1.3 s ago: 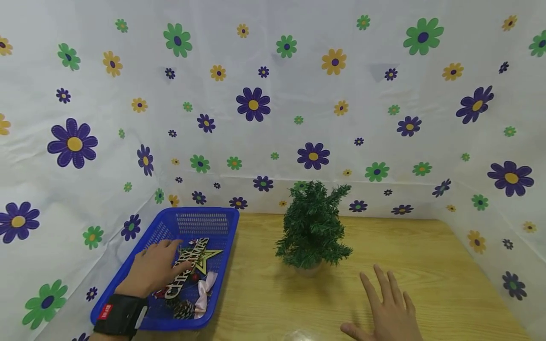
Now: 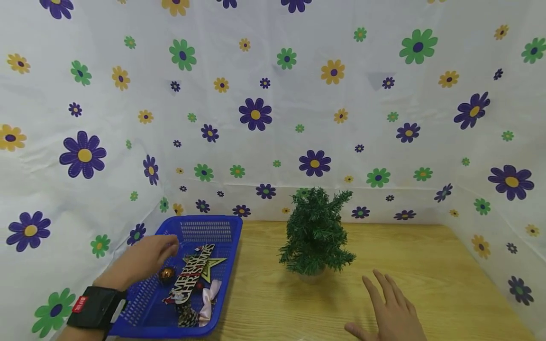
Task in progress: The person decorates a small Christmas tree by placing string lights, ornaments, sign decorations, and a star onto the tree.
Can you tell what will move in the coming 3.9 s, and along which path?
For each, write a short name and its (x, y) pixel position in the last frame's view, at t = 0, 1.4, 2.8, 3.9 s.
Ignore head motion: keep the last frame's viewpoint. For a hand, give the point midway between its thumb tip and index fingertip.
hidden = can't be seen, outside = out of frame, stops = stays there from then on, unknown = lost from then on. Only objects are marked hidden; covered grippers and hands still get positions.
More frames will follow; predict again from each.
thin wire string lights: (177, 248) (306, 214) (325, 225) (325, 244)
left hand: (177, 246) (238, 203) (270, 224) (275, 239)
right hand: (340, 289) (329, 246) (378, 230) (366, 241)

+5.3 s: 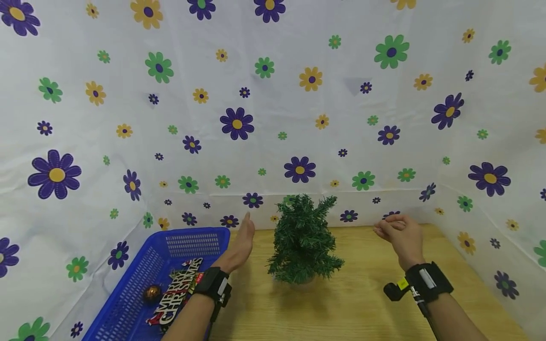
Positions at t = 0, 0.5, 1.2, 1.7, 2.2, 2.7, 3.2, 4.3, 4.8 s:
thin wire string lights: (324, 242) (316, 235) (306, 222) (303, 221) (298, 227) (295, 237) (281, 237) (300, 252) (306, 251)
left hand: (244, 213) (249, 193) (278, 189) (261, 195) (237, 210) (232, 240) (243, 246) (231, 230) (231, 231)
right hand: (367, 218) (339, 201) (322, 200) (320, 202) (332, 211) (336, 232) (245, 282) (323, 286) (363, 276)

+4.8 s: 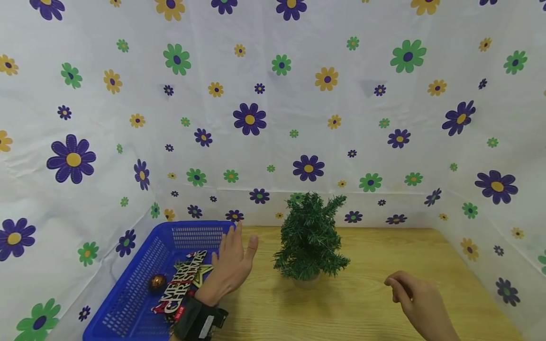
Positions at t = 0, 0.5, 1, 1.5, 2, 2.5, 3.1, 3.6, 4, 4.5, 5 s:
thin wire string lights: (314, 248) (315, 248) (315, 245) (313, 243) (311, 238) (308, 234) (308, 233) (305, 235) (304, 238) (306, 239) (304, 243)
left hand: (241, 225) (242, 225) (244, 221) (242, 198) (267, 169) (293, 186) (269, 193) (254, 214) (261, 226) (278, 245) (289, 252)
right hand: (371, 275) (382, 265) (374, 226) (352, 210) (330, 196) (321, 196) (331, 200) (349, 215) (354, 226) (328, 254) (290, 273)

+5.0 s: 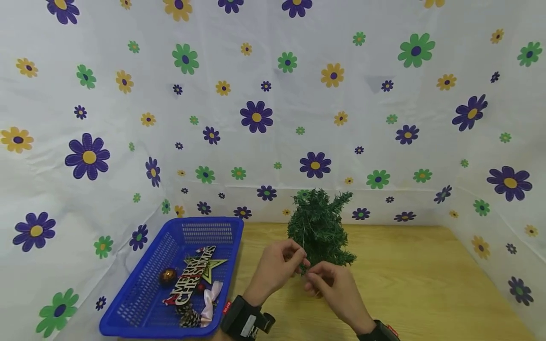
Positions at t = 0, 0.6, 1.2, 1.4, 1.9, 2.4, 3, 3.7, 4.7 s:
thin wire string lights: (311, 239) (322, 244) (320, 240) (319, 240) (317, 238) stops
left hand: (295, 248) (271, 228) (261, 224) (260, 222) (259, 220) (262, 222) (264, 225) (257, 245) unknown
right hand: (296, 268) (339, 266) (351, 218) (346, 209) (326, 200) (329, 213) (334, 205) (360, 251) (349, 282)

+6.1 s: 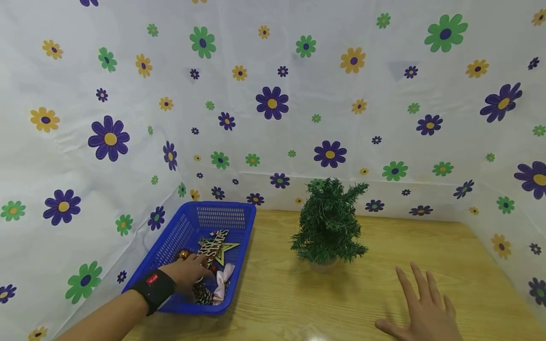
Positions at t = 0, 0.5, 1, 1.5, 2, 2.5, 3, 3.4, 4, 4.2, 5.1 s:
white-tipped pine cone ornament: (204, 296) (207, 297) (197, 268) (243, 248) (302, 282) (316, 297) (329, 308) (335, 298) (333, 301) (322, 293) (303, 268)
left hand: (202, 283) (204, 285) (197, 262) (240, 243) (295, 269) (311, 280) (317, 285) (322, 278) (318, 274) (309, 270) (293, 247)
right hand: (370, 283) (376, 286) (374, 287) (342, 272) (307, 262) (308, 278) (316, 281) (329, 278) (318, 271) (312, 268) (300, 249)

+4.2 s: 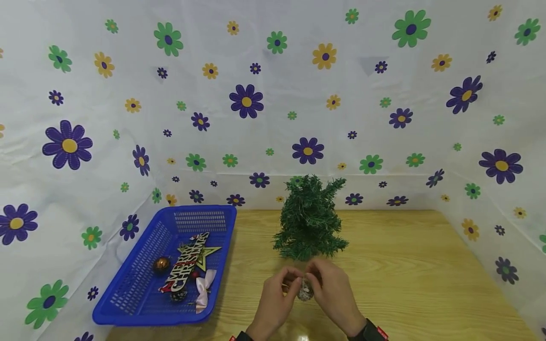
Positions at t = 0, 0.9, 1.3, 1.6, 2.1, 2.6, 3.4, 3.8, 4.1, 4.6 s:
white-tipped pine cone ornament: (305, 291) (286, 267) (287, 266) (287, 265) (289, 266) stops
left hand: (292, 269) (275, 246) (277, 247) (276, 245) (277, 251) (275, 251) (240, 278) (235, 282) (203, 262) (174, 259)
right hand: (294, 267) (282, 248) (283, 248) (283, 247) (283, 251) (282, 253) (342, 273) (341, 277) (346, 276) (353, 279)

